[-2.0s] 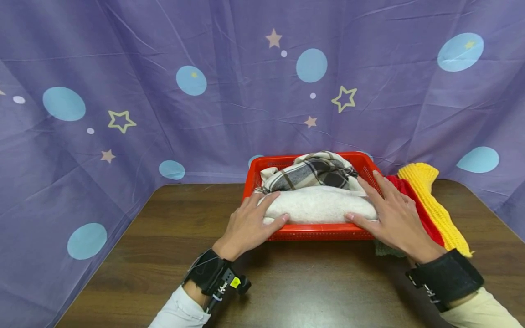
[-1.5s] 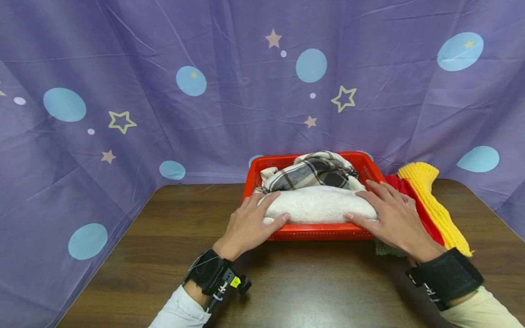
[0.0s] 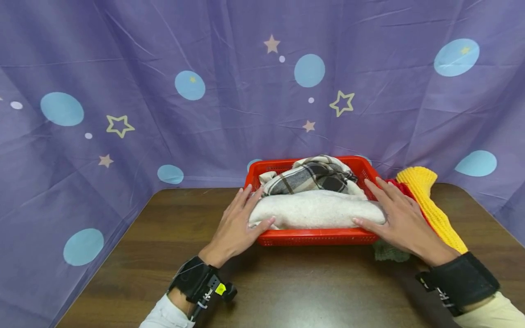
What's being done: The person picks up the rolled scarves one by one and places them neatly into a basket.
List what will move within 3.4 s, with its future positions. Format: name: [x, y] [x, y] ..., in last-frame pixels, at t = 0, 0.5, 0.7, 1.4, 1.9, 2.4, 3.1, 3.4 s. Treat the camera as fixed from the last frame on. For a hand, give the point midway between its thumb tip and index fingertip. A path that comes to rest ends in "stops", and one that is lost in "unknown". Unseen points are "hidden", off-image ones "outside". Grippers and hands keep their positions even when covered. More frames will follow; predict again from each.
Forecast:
yellow knitted scarf: [431, 210] [431, 210] [431, 210] hidden hidden [460, 187] [355, 166] hidden
right hand: [354, 200] [375, 190] [397, 182] unknown

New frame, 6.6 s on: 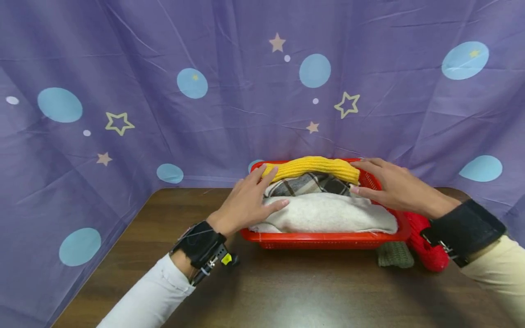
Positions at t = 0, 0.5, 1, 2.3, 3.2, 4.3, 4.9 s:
left hand: [277, 186] [280, 206] [280, 207] stops
right hand: [345, 180] [345, 203] stops

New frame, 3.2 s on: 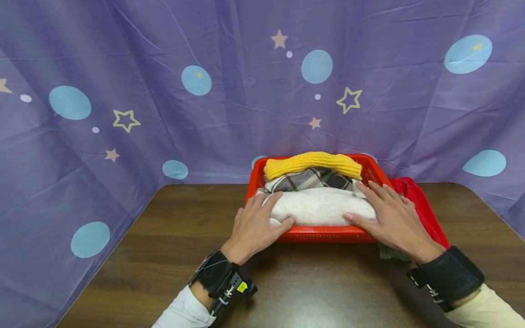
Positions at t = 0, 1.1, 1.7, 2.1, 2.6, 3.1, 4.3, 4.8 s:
right hand: [345, 199] [346, 199] [347, 200] [348, 196] [347, 200] [347, 205] [407, 179] [384, 213]

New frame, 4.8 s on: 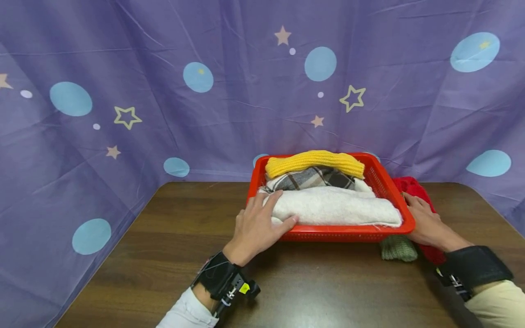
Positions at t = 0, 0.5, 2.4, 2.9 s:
red knitted scarf: [425, 203] [429, 202] hidden [438, 143]

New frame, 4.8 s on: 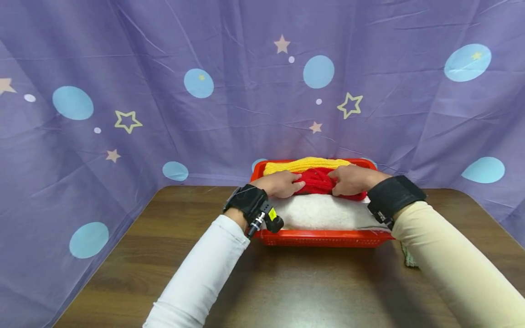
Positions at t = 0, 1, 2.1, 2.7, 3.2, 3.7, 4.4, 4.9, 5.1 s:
left hand: [299, 181] [286, 206] [282, 206] stops
right hand: [325, 187] [355, 200] [352, 210] [352, 209] [353, 208] [352, 205] [351, 207] [351, 208] [353, 204]

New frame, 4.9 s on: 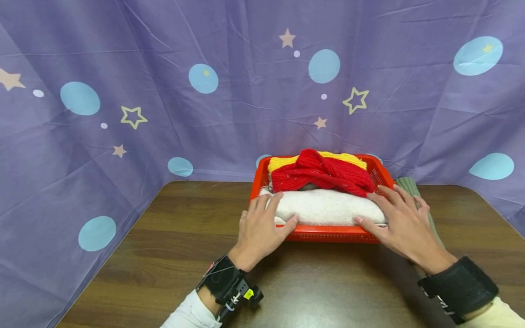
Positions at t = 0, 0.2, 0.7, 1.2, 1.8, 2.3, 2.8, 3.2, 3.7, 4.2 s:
green knitted scarf: [411, 189] [411, 189] [411, 189] [411, 189] [411, 189] [423, 207] [429, 218] [431, 178] [364, 166] [321, 188]
right hand: [356, 204] [358, 200] [356, 200] [355, 202] [376, 192] unknown

